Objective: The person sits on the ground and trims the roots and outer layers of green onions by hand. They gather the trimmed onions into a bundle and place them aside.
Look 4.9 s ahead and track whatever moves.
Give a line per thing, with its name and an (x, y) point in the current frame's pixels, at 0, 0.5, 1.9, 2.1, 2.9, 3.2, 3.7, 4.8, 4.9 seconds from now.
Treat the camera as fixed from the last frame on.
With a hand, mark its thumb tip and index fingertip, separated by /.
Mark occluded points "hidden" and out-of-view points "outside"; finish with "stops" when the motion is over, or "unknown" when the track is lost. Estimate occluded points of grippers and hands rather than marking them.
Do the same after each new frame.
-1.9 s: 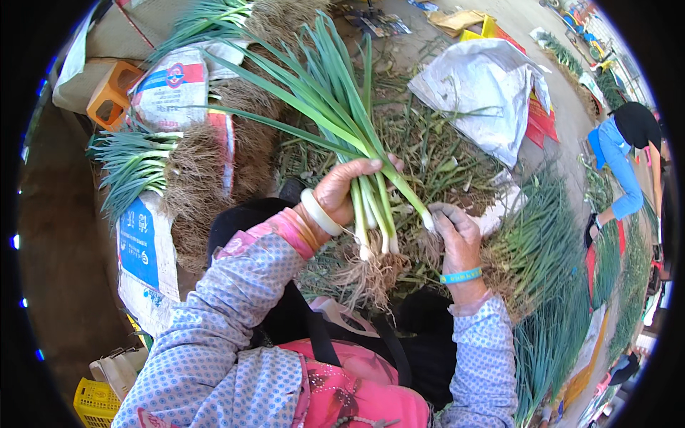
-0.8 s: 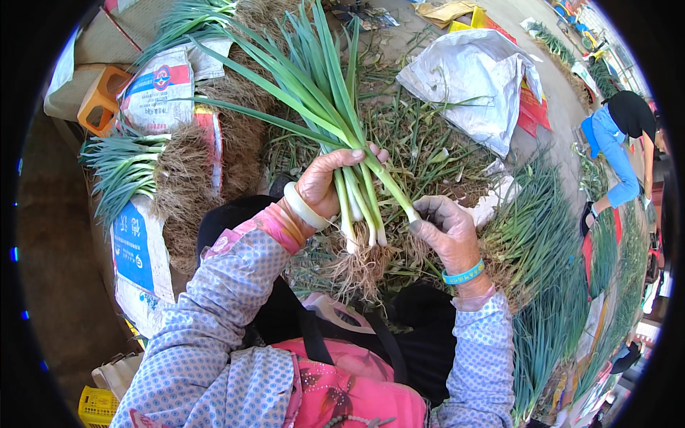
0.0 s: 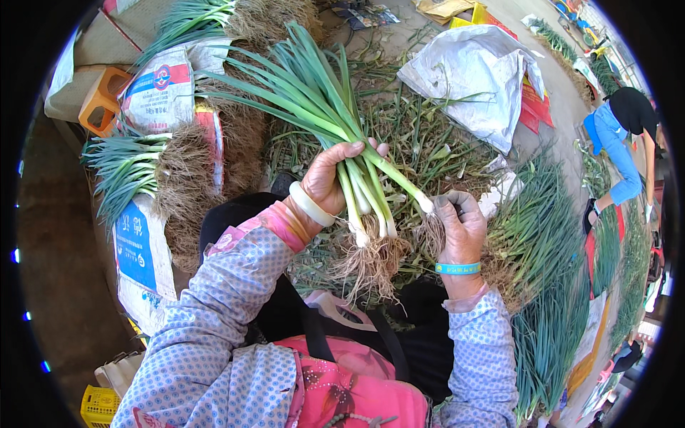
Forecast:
bunch of green onions: (338, 126) (331, 130) (344, 143) (339, 143) (316, 128) (316, 132) (334, 132) (328, 127) (318, 124)
single green onion: hidden hidden hidden (530, 267) (525, 141) (419, 76) (366, 135) (360, 145) (352, 139)
left hand: (359, 145)/(371, 142) (368, 152)/(377, 152) (352, 150)/(359, 135) (348, 148)/(358, 136) (340, 140)/(354, 130) (346, 146)/(369, 138) (374, 150)/(375, 142) (357, 139)/(364, 140) (349, 132)/(356, 134)
right hand: (440, 199)/(445, 197) (456, 204)/(460, 202) (523, 278)/(525, 275) (514, 282)/(516, 282) (503, 194)/(512, 173) (452, 182)/(437, 156) (400, 221)/(390, 198) (453, 218)/(444, 209) (467, 229)/(461, 219)

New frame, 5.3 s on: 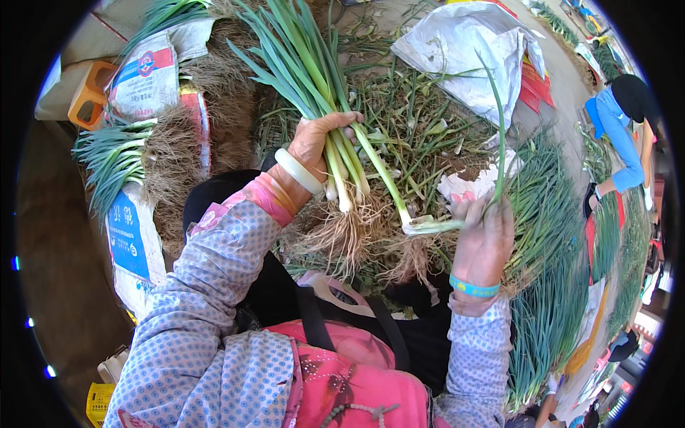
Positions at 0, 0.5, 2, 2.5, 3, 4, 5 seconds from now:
bunch of green onions: (321, 102) (318, 107) (300, 98) (333, 110) (321, 95) (304, 164) (227, 224)
single green onion: (355, 126) (352, 128) (334, 113) (353, 116) (339, 102) hidden hidden
left hand: (351, 114)/(358, 117) (347, 117)/(355, 119) (331, 106)/(339, 105) (353, 130)/(364, 125) (340, 119)/(352, 112) (216, 255)/(227, 212) (207, 304)/(202, 289)
right hand: (499, 202)/(488, 191) (435, 204)/(419, 201) (383, 214)/(370, 212) (367, 216)/(382, 183) (378, 232)/(374, 206) (362, 183)/(348, 159) (422, 418)/(413, 412)

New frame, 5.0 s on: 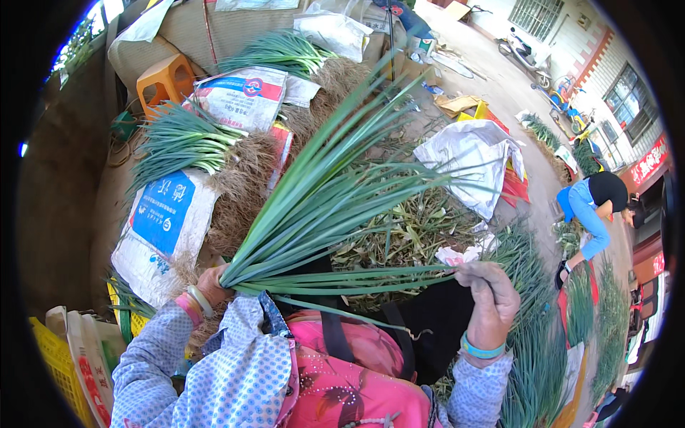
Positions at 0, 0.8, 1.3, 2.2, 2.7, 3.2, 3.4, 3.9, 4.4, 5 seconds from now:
bunch of green onions: (291, 227) (295, 232) (294, 227) (284, 225) (289, 229) (301, 233) (302, 235) (300, 237) (285, 239) (272, 232)
left hand: (237, 291)/(241, 274) (236, 291)/(238, 271) (232, 289)/(233, 275) (228, 290)/(235, 273) (226, 287)/(231, 273) (229, 286)/(231, 273) (227, 284)/(230, 273) (231, 285)/(234, 271) (231, 290)/(237, 270) (222, 298)/(226, 281)
right hand: (475, 283)/(470, 273) (347, 215)/(342, 208) (366, 182)/(358, 176) (501, 197)/(496, 187) (391, 206)/(391, 197) (420, 169)/(411, 163) (401, 174)/(392, 171) (375, 187)/(369, 188) (408, 158)/(405, 151) (443, 264)/(437, 270)

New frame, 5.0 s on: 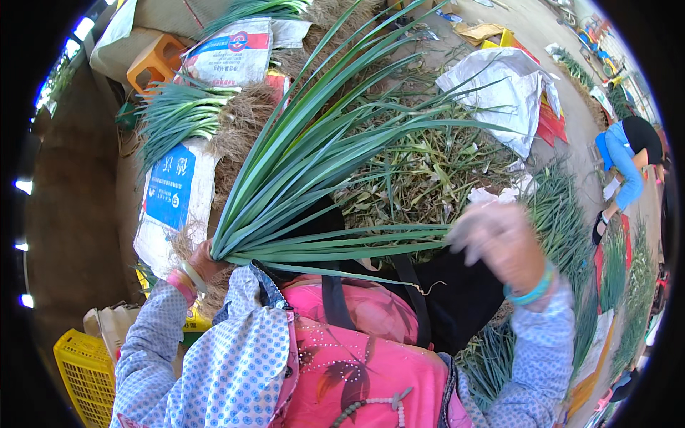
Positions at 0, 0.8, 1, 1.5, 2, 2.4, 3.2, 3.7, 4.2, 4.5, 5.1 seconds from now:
bunch of green onions: (278, 187) (279, 185) (282, 184) (278, 188) (282, 178) (280, 180) (286, 176) (280, 177) (273, 180) stops
right hand: (469, 227)/(461, 233) (370, 207)/(358, 197) (350, 209)/(350, 206) (384, 201)/(381, 192) (345, 190)/(344, 177) (346, 194)/(345, 190) (440, 131)/(428, 117) (498, 107)/(488, 99) (486, 204)/(482, 199) (429, 231)/(425, 225) (461, 189)/(454, 182)

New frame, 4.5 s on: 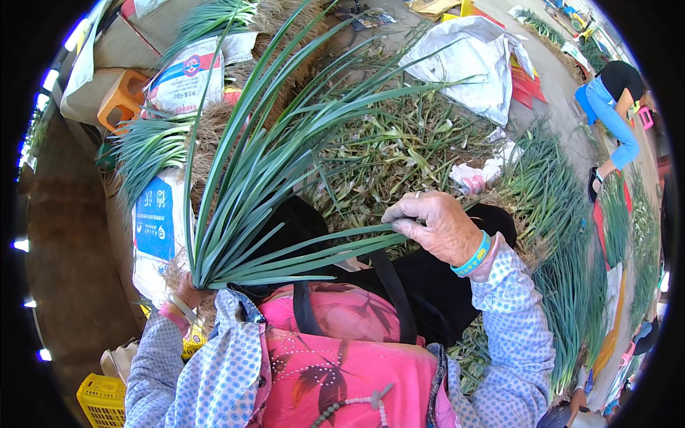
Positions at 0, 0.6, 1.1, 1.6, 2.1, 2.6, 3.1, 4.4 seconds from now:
right hand: (399, 226)/(393, 219) (427, 175)/(418, 168) (503, 188)/(501, 181) (453, 216)/(454, 213) (504, 185)/(504, 172) (480, 202)/(473, 193) (456, 146)/(440, 138) (411, 137)/(406, 129)

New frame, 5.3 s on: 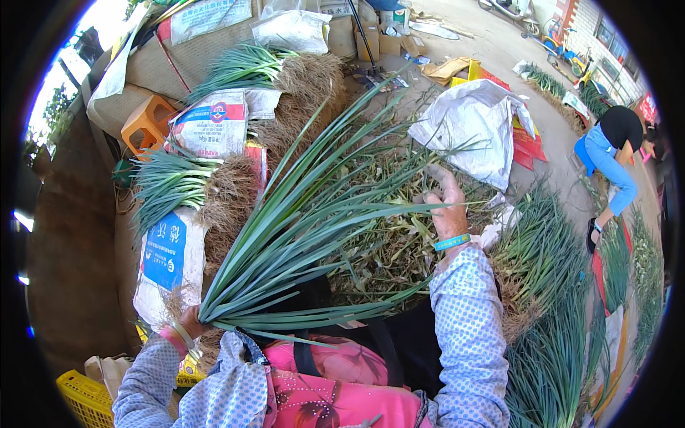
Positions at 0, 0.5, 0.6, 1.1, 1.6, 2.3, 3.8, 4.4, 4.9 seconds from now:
bunch of green onions: (270, 244) (276, 245) (278, 245) (280, 248) (282, 250) (285, 253) (290, 257) (288, 254) (290, 249)
left hand: (219, 326)/(222, 313) (220, 324)/(223, 309) (220, 324)/(223, 309) (218, 325)/(221, 308) (216, 324)/(217, 308) (210, 322)/(211, 305) (211, 315)/(212, 300) (212, 321)/(215, 303) (209, 316)/(209, 302)
right hand: (430, 195)/(429, 168) (424, 192)/(421, 173) (421, 193)/(419, 172) (412, 197)/(412, 192) (433, 187)/(432, 183) (489, 162)/(487, 154) (415, 197)/(413, 195) (450, 170)/(450, 163) (456, 159)/(457, 141)

